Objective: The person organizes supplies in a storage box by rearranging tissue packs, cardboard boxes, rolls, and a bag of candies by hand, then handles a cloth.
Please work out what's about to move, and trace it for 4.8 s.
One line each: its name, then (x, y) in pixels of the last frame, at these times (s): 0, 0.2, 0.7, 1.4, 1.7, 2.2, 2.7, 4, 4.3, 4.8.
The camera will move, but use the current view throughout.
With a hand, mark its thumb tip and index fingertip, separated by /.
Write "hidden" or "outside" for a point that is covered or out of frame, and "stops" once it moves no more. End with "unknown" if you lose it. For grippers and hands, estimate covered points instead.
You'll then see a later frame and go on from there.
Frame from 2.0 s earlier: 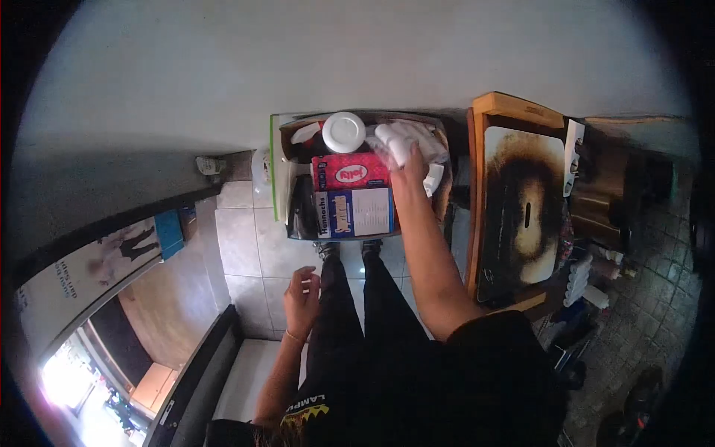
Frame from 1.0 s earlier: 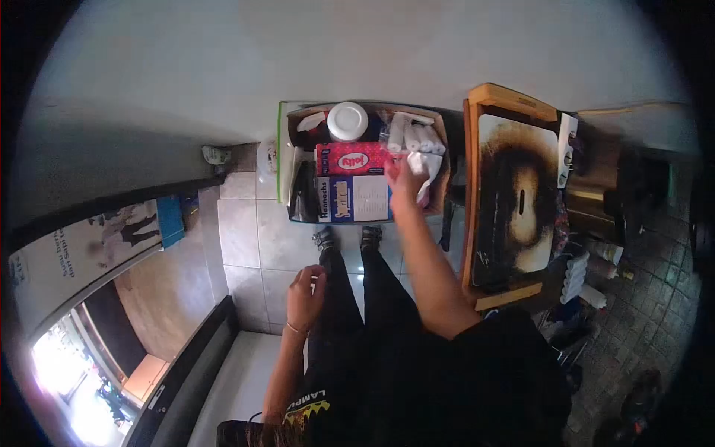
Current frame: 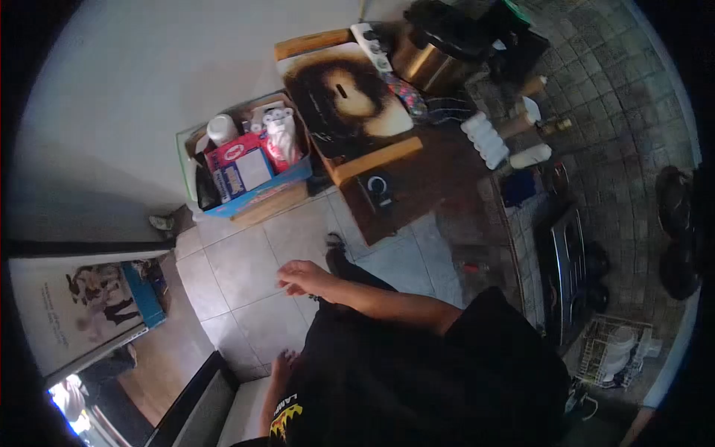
flat pack of white paper rolls: (485, 140) (485, 140) (482, 135) (483, 136) (490, 137) (475, 184) (350, 317) (246, 170) (244, 158) (233, 148)
left hand: (282, 363)/(284, 360) (289, 363)/(291, 359) (353, 260)/(350, 258) (344, 340)/(344, 340) (333, 290)/(334, 286) (442, 187)/(459, 189) (347, 339)/(331, 316) (237, 176)/(228, 182) (231, 163)/(222, 169) (221, 153)/(211, 158)
right hand: (283, 271)/(281, 274) (309, 243)/(309, 248) (476, 151)/(485, 135) (486, 146)/(488, 128) (507, 134)/(494, 137) (509, 177)/(472, 173) (396, 304)/(335, 311) (247, 150)/(261, 150) (242, 139)/(257, 139) (238, 134)/(248, 133)

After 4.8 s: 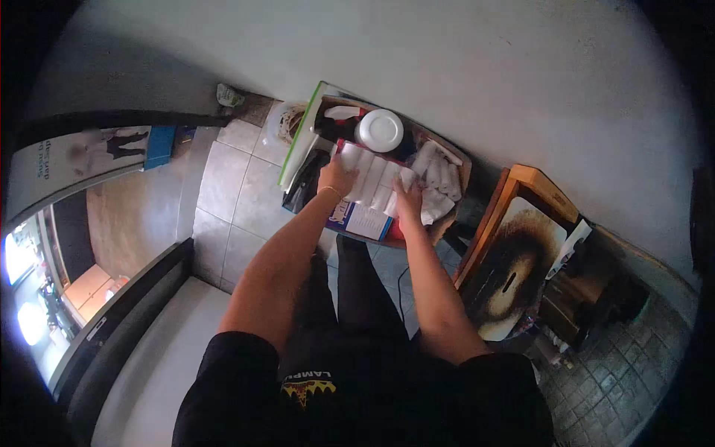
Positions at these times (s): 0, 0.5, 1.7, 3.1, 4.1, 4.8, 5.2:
clear bag of colorful candies: (528, 311) (528, 311) (528, 311) (536, 302) (514, 334) (299, 305) (269, 289)
left hand: (356, 173)/(340, 159) (350, 171)/(336, 146) (287, 264)/(289, 259) (255, 283)/(254, 279) (349, 334)/(359, 314) (298, 331)/(299, 306) (265, 313)/(262, 285)
right hand: (395, 179)/(404, 176) (392, 173)/(409, 165) (361, 280)/(368, 266) (525, 314)/(543, 309) (510, 362)/(514, 349) (361, 238)/(352, 236) (372, 173)/(357, 177)

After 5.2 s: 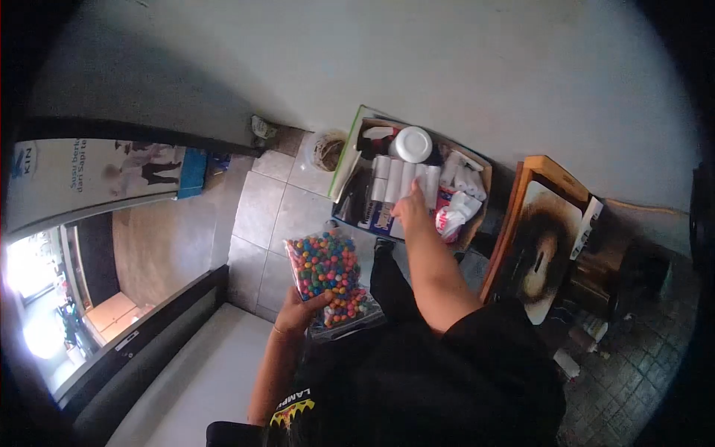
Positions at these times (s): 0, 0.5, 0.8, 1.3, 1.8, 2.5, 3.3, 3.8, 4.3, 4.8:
flat pack of white paper rolls: (404, 181) (406, 189) (421, 208) (402, 140) (389, 134) (358, 152) (381, 153) (366, 140) (362, 137) (365, 146)
clear bag of colorful candies: (330, 279) (324, 273) (325, 274) (321, 280) (298, 280) (287, 262) (284, 262) (290, 253) (292, 249) (354, 254)
left hand: (330, 295)/(325, 274) (327, 289)/(324, 272) (327, 286)/(327, 272) (323, 293)/(322, 280) (303, 292)/(301, 279) (292, 278)/(289, 262) (288, 273)/(289, 264) (293, 264)/(292, 255) (297, 260)/(295, 250) (352, 263)/(351, 250)
right hand: (408, 183)/(395, 188) (423, 187)/(418, 188) (431, 203)/(444, 203) (399, 146)/(426, 149) (379, 140)/(402, 146) (345, 162)/(372, 148) (377, 148)/(401, 137) (354, 144)/(377, 128) (353, 136)/(373, 118) (384, 241)/(362, 239)

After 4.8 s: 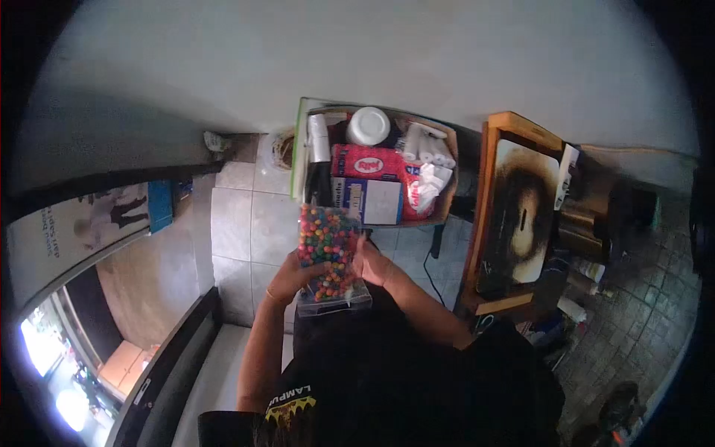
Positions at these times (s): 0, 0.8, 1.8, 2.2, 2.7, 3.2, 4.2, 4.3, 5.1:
clear bag of colorful candies: (330, 255) (377, 173) (379, 197) (385, 199) (379, 202) (380, 198) (377, 159) (379, 158) (377, 179)
left hand: (330, 265)/(326, 251) (312, 276)/(309, 268) (349, 209)/(350, 214) (347, 211)/(346, 208) (364, 224)/(362, 208) (354, 201)/(350, 197) (361, 208)/(364, 177) (360, 208)/(364, 178) (257, 300)/(259, 299)
right hand: (358, 235)/(334, 237) (381, 180)/(373, 183) (398, 203)/(400, 204) (406, 205)/(407, 194) (408, 211)/(403, 191) (402, 186)/(407, 181) (365, 194)/(374, 166) (366, 193)/(376, 166) (396, 347)/(398, 347)

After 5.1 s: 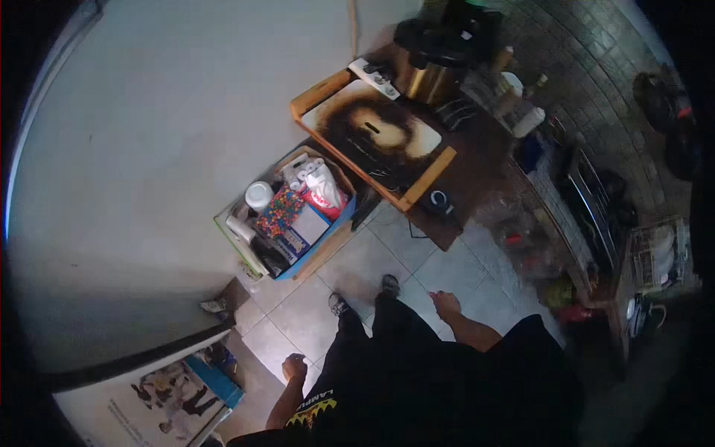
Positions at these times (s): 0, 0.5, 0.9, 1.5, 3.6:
dark blue cloth: (530, 153) (530, 153) (530, 153) (530, 153) (457, 167)
left hand: (301, 360)/(303, 359) (358, 322)/(353, 320) (423, 308)/(416, 309) (485, 235)/(485, 236) (482, 142)/(463, 138)
right hand: (432, 298)/(436, 297) (456, 310)/(455, 308) (513, 360)/(516, 354) (527, 265)/(522, 265) (531, 206)/(530, 205)

